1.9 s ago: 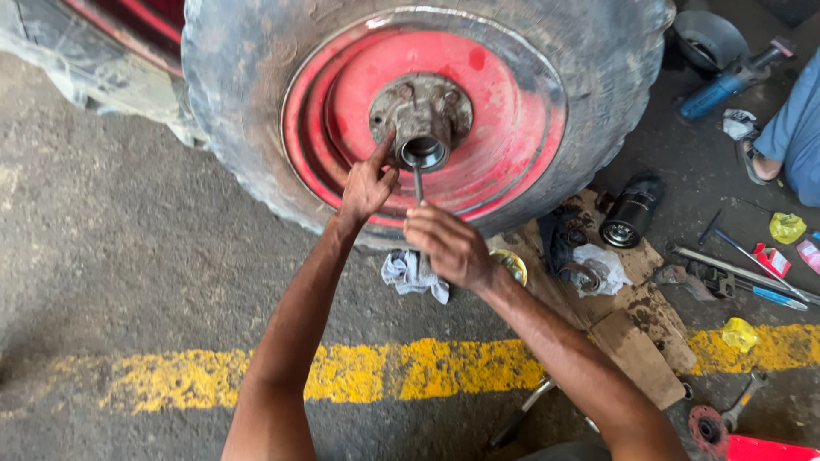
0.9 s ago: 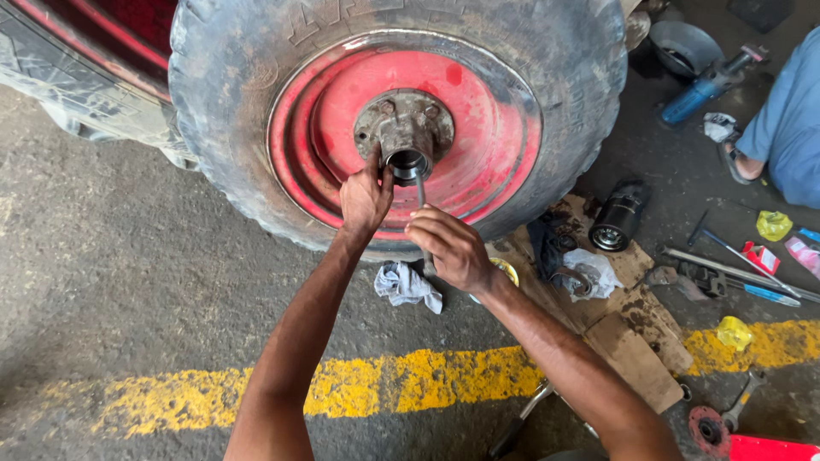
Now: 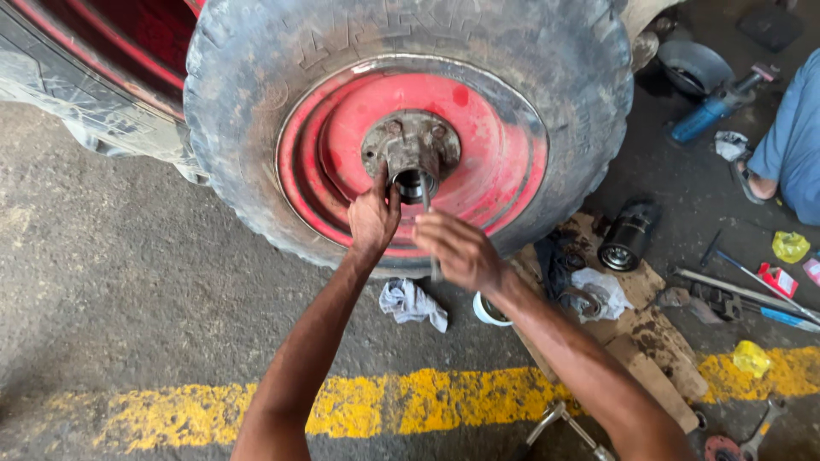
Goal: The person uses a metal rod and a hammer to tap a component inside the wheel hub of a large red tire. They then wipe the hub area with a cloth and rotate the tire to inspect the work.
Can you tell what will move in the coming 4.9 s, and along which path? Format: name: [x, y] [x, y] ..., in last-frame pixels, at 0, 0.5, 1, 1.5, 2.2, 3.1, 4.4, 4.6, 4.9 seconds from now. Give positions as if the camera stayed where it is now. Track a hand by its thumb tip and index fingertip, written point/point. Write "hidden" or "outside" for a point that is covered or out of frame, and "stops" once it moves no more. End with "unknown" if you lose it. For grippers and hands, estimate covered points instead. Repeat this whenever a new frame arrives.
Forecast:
thin steel rod: [430, 228] [421, 228] [445, 214] [445, 228] [434, 247] [417, 234] [428, 234] stops
left hand: [396, 186]/[382, 158] [395, 186]/[382, 162] [395, 191]/[382, 163] [404, 199]/[415, 211] [434, 228]/[442, 237] [414, 211]/[424, 220] [420, 195]/[426, 211] [426, 201]/[418, 217] [417, 196]/[419, 214]
right hand: [428, 232]/[416, 235] [411, 246]/[407, 239] [452, 222]/[450, 212] [444, 232]/[441, 218] [444, 239]/[434, 228] [417, 258]/[416, 250] [433, 280]/[431, 246] [449, 253]/[424, 256] [432, 244]/[415, 250]

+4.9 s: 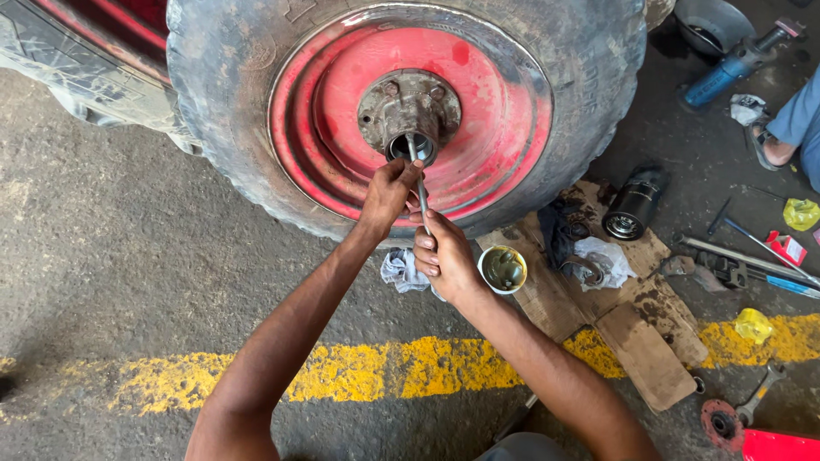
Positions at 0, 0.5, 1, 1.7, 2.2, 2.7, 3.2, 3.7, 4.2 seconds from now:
thin steel rod: [423, 205] [419, 201] [415, 203] [412, 208] [427, 216] [416, 216] [440, 202] [471, 203] [459, 204]
left hand: [416, 162]/[418, 182] [414, 158]/[421, 182] [407, 154]/[414, 177] [398, 162]/[408, 181] [425, 176]/[437, 199] [418, 171]/[431, 187] [456, 198]/[440, 201] [474, 204]/[469, 193] [469, 206]/[463, 202]
right hand: [432, 213]/[414, 219] [423, 207]/[411, 216] [420, 215]/[410, 224] [407, 211]/[408, 223] [424, 215]/[420, 224] [405, 224]/[406, 229] [432, 212]/[432, 203] [457, 201]/[457, 204] [457, 209]/[458, 210]

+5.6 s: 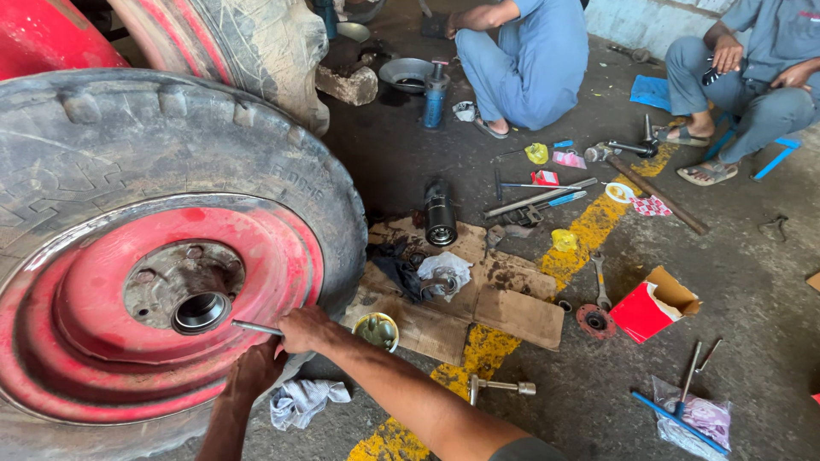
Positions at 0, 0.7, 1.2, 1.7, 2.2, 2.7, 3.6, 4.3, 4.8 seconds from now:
left hand: [285, 352]/[283, 337] [284, 353]/[281, 342] [283, 352]/[280, 343] [283, 354]/[278, 343] [283, 358]/[281, 341] [285, 359]/[280, 340] [282, 367]/[274, 351] [280, 363]/[274, 343] [281, 362]/[275, 343]
right hand: [283, 349]/[287, 334] [284, 348]/[288, 339] [286, 347]/[288, 338] [287, 345]/[286, 339] [282, 353]/[283, 337] [287, 347]/[281, 336] [282, 338]/[265, 330] [282, 341]/[279, 333] [284, 336]/[278, 331]

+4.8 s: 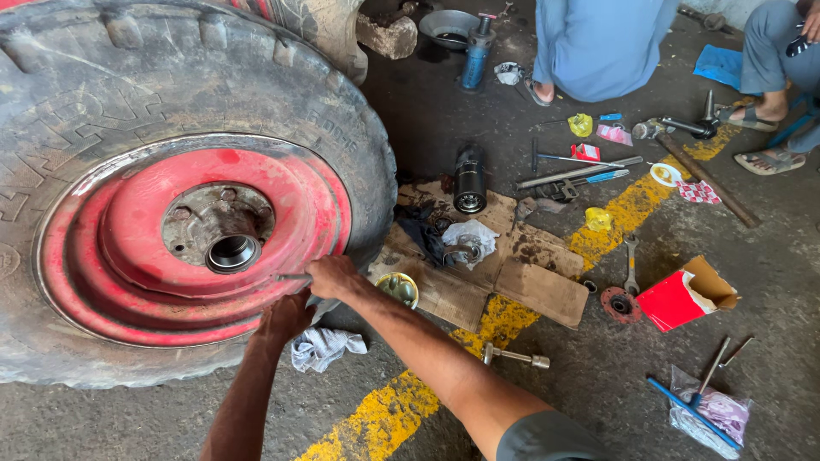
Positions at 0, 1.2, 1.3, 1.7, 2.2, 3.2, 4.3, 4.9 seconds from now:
right hand: [318, 284]/[313, 279] [319, 284]/[312, 277] [319, 284]/[313, 278] [319, 283]/[312, 277] [319, 284]/[312, 278] [317, 283]/[312, 275] [315, 285]/[315, 276] [318, 268]/[315, 262]

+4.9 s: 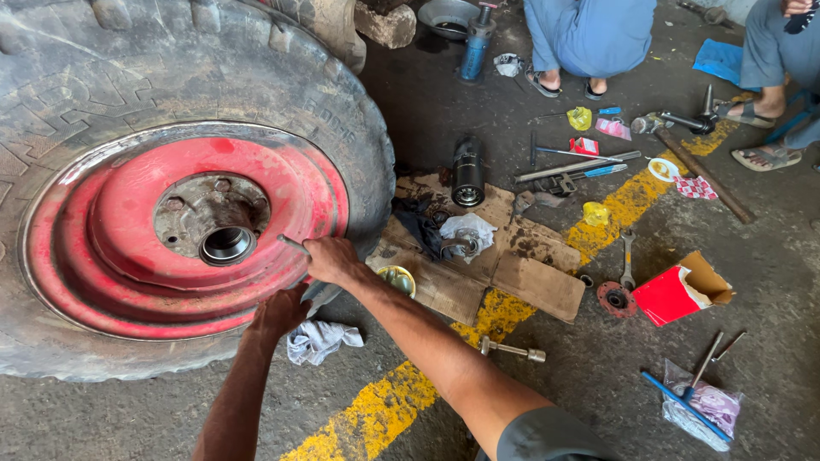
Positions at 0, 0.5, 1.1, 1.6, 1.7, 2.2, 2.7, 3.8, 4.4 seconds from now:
thin steel rod: [314, 255] [312, 253] [313, 254] [296, 241] [293, 240] [296, 260] [296, 263] [296, 261] [296, 245]
left hand: [310, 304]/[305, 285] [311, 304]/[306, 285] [310, 304]/[305, 285] [269, 231]/[283, 230] [277, 230]/[288, 224] [301, 239]/[305, 254] [304, 239]/[305, 268] [297, 242]/[310, 268] [296, 241]/[295, 237]
right hand: [314, 260]/[311, 254] [306, 254]/[308, 248] [306, 255]/[307, 249] [284, 230]/[285, 233] [283, 226]/[290, 230] [283, 244]/[294, 236] [287, 245]/[302, 241] [288, 246]/[295, 241] [278, 238]/[291, 234]

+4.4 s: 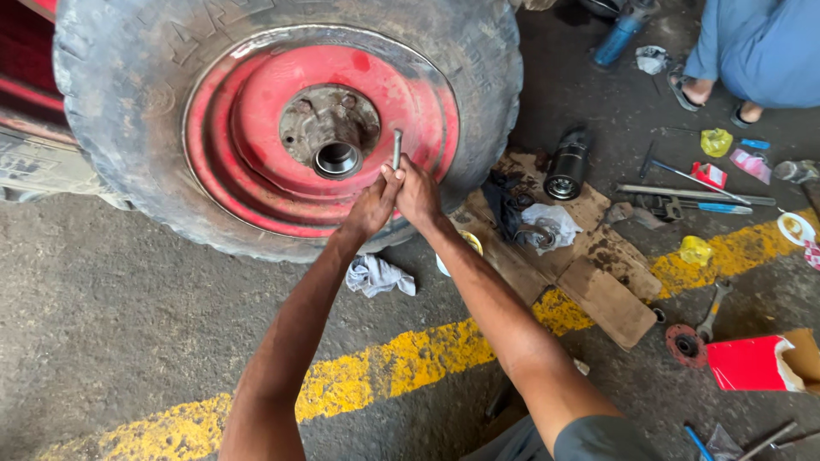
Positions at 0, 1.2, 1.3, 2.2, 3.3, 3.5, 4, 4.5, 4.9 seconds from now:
thin steel rod: [395, 179] [401, 192] [399, 189] [405, 189] [412, 191] [400, 170] [394, 130] [408, 137] [403, 146]
left hand: [397, 175]/[393, 172] [360, 224]/[360, 218] [360, 223]/[359, 217] [364, 227]/[364, 220] [387, 226]/[383, 215] [404, 202]/[398, 210] [402, 168]/[397, 179] [343, 107]/[357, 103] [258, 71]/[267, 48]
right hand: [383, 167]/[394, 167] [389, 188]/[396, 185] [391, 190]/[397, 187] [395, 184]/[404, 183] [399, 171]/[406, 171] [388, 152]/[385, 152] [394, 119]/[393, 111] [413, 123]/[412, 119] [406, 131]/[405, 128]

